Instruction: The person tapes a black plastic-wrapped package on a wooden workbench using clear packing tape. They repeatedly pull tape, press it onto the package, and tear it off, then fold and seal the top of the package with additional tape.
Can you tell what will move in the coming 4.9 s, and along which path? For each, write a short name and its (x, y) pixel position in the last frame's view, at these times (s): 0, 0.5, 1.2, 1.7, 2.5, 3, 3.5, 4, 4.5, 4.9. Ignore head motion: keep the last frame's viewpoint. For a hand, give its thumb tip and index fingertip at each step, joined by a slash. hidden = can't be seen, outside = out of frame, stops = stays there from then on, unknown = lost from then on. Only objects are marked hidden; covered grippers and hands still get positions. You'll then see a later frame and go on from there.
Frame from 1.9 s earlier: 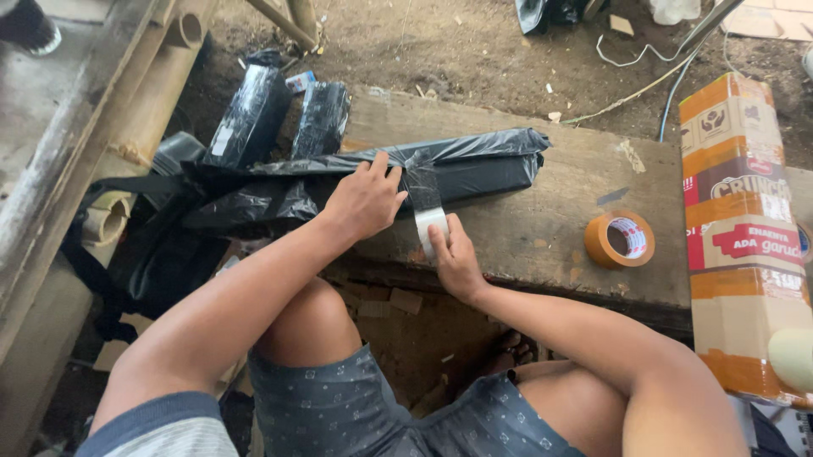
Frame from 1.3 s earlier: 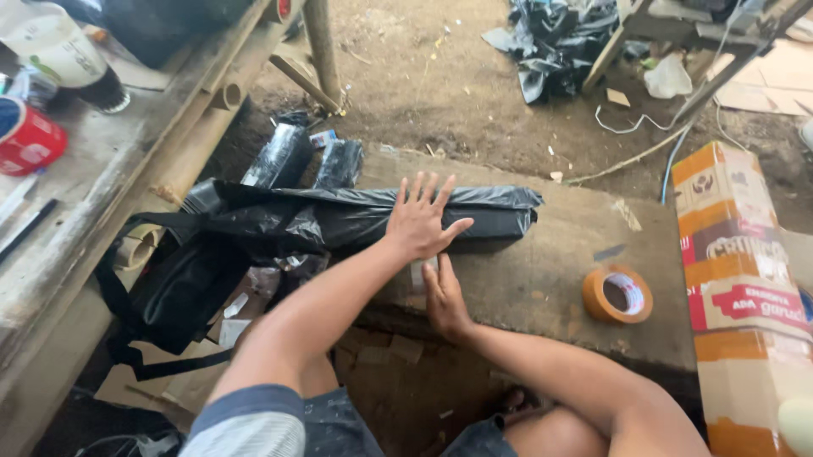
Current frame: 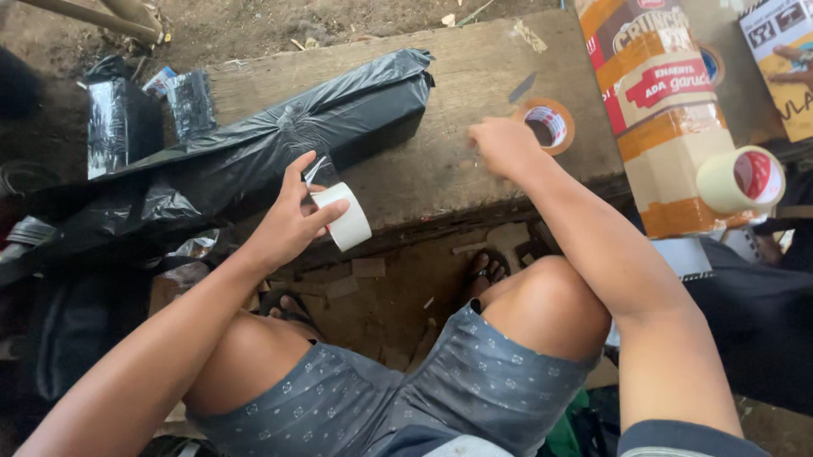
long black plastic-wrapped package: (248, 159) (248, 159) (248, 159) (248, 159) (248, 159) (248, 159) (248, 159) (251, 156) (251, 159) (272, 171)
clear packing tape roll: (342, 216) (348, 229) (350, 222) (351, 221) (360, 209) (356, 210) (354, 208) (353, 279) (347, 279) (341, 285)
small dark cutter blade: (522, 88) hidden hidden (430, 176) (370, 145) (414, 163) (445, 175) stops
left hand: (342, 206)/(311, 155) (351, 220)/(319, 157) (351, 215)/(318, 150) (356, 213)/(318, 146) (363, 204)/(312, 139) (360, 206)/(318, 138) (360, 201)/(352, 172) (363, 284)/(370, 251) (359, 291)/(372, 251) (350, 296)/(363, 257)
right hand: (488, 152)/(469, 143) (491, 107)/(485, 98) (463, 120)/(457, 112) (439, 184)/(440, 173) (387, 147)/(384, 134) (399, 172)/(399, 173) (352, 150)/(353, 129) (303, 167)/(261, 117) (320, 184)/(258, 72) (351, 191)/(282, 102)

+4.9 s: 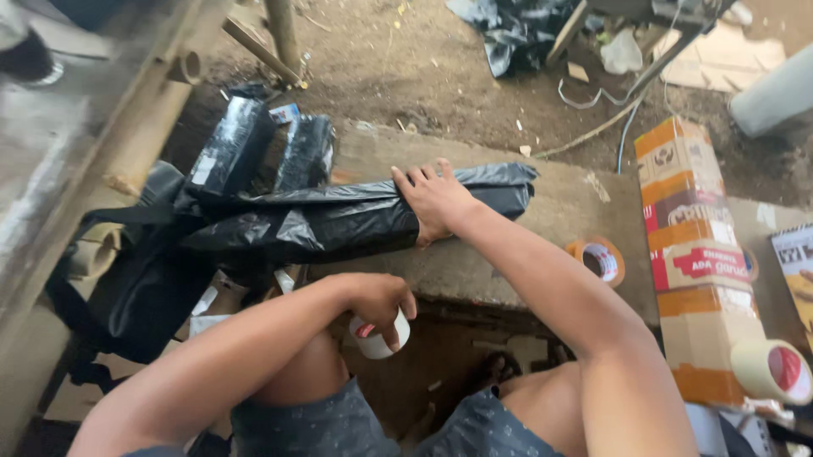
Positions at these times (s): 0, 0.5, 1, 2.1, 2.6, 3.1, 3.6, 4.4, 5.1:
clear packing tape roll: (380, 333) (400, 305) (483, 233) (466, 256) (495, 247) (487, 216) (495, 203) (491, 205) (495, 220)
left hand: (387, 346)/(405, 315) (403, 321)/(424, 286) (485, 287)/(496, 181) (474, 190)/(466, 189) (495, 228)/(507, 195) (452, 198)/(458, 181) (475, 242)/(480, 209) (471, 245)/(484, 225) (468, 234)/(449, 221)
right hand: (419, 254)/(395, 166) (514, 199)/(533, 198) (488, 227)/(485, 202) (463, 240)/(453, 251) (500, 237)/(489, 221) (487, 226)/(474, 218) (483, 231)/(483, 214) (475, 234)/(478, 216) (509, 210)/(501, 219)

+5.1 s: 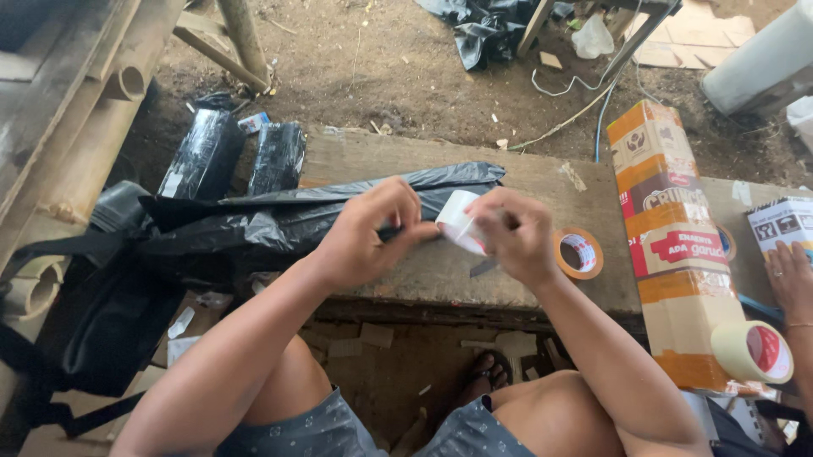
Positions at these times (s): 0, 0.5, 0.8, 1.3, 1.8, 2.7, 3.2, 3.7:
clear packing tape roll: (462, 221) (469, 292) (470, 305) (462, 261) (436, 250) (463, 247) (462, 239) (460, 238)
left hand: (433, 238)/(412, 225) (447, 252)/(446, 227) (440, 248)/(448, 253) (431, 269)/(434, 248) (416, 216)/(418, 216) (443, 167)/(434, 165) (420, 159)/(409, 134) (441, 205)/(440, 168)
right hand: (478, 208)/(471, 218) (463, 233)/(453, 245) (461, 259)/(453, 266) (442, 260)/(439, 253) (442, 263)/(445, 261) (469, 230)/(453, 241) stops

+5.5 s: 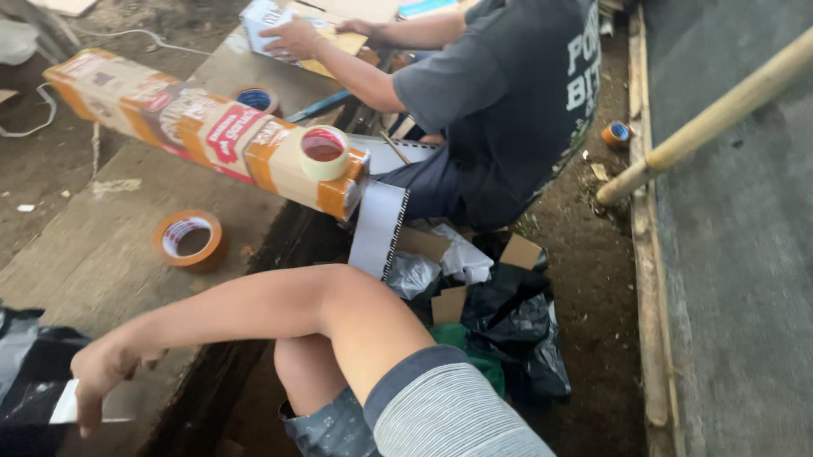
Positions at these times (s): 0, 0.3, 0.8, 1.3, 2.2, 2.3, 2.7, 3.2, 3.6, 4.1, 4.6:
long black plastic-wrapped package: (25, 374) (25, 374) (25, 374) (25, 374) (25, 374) (25, 374) (25, 374) (25, 374) outside outside (38, 397)
clear packing tape roll: (79, 401) (87, 406) (135, 387) (144, 377) (147, 370) (147, 368) (145, 369) (147, 366) (230, 422) outside outside
small dark cutter blade: hidden hidden hidden (169, 303) (107, 343) (98, 349) (56, 376) (117, 345) (117, 345) (117, 345) hidden
right hand: (81, 448)/(98, 421) (86, 412)/(86, 410) (163, 341)/(161, 339) (165, 304)/(151, 305) (179, 327)/(169, 323) (176, 325)/(166, 321) (88, 339)/(70, 352) (78, 328)/(83, 299) (75, 392)/outside (81, 389)/outside (123, 393)/outside

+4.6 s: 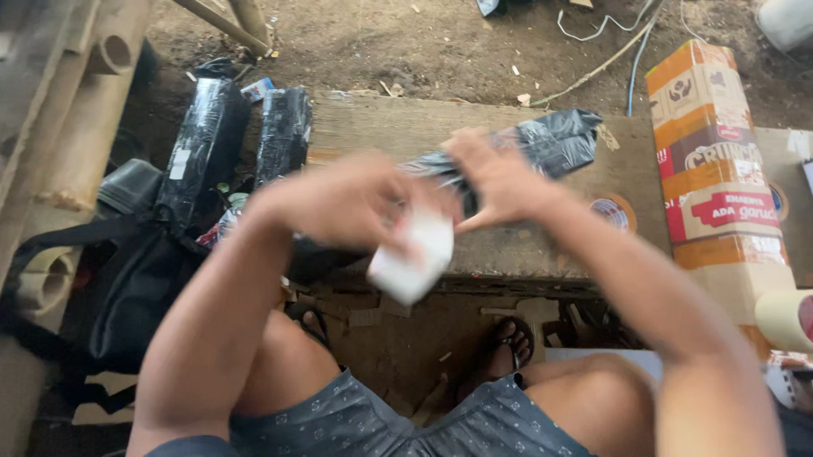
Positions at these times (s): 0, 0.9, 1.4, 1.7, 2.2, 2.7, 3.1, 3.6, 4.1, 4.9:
long black plastic-wrapped package: (445, 184) (431, 192) (431, 192) (431, 192) (431, 192) (427, 195) (431, 193) (435, 201) (438, 180) (434, 189)
clear packing tape roll: (412, 256) (451, 210) (448, 244) (448, 230) (447, 236) (452, 237) (450, 241) (452, 262) (431, 253) (434, 266)
left hand: (410, 259)/(450, 218) (439, 167)/(444, 163) (421, 165)/(421, 164) (418, 159)/(413, 161) (414, 176)/(399, 161) (401, 199)/(399, 152) (403, 207)/(388, 182) (399, 209)/(411, 164) (436, 171)/(406, 136) (424, 252)/(405, 209)
right hand: (461, 235)/(450, 147) (461, 236)/(458, 220) (451, 231)/(446, 242) (455, 216)/(445, 227) (450, 210)/(441, 227) (456, 214)/(447, 230) (457, 218)/(447, 235) (453, 244)/(452, 259) (432, 234)/(430, 242) (444, 286)/(422, 260)

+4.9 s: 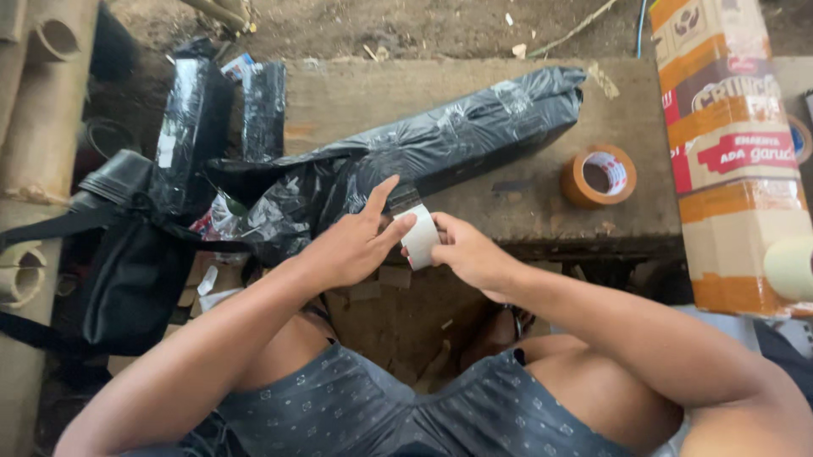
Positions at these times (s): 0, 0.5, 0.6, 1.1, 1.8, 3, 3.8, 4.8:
long black plastic-wrapped package: (406, 152) (406, 152) (406, 152) (406, 152) (406, 152) (408, 174) outside (410, 52)
clear packing tape roll: (418, 236) (428, 239) (427, 242) (435, 248) (444, 240) (391, 336) (323, 183) (284, 240)
small dark cutter blade: (511, 185) (511, 185) (511, 185) (485, 200) hidden (503, 209) stops
left hand: (405, 222)/(385, 179) (428, 224)/(398, 172) (430, 228)/(398, 171) (436, 243)/(406, 170) (439, 233)/(437, 208) (381, 348)/(396, 333) (356, 210)/(384, 165) outside
right hand: (429, 256)/(407, 231) (521, 192)/(511, 175) (518, 194)/(511, 178) (497, 198)/(488, 189) (500, 213)/(494, 208) (433, 219)/(377, 162) outside outside

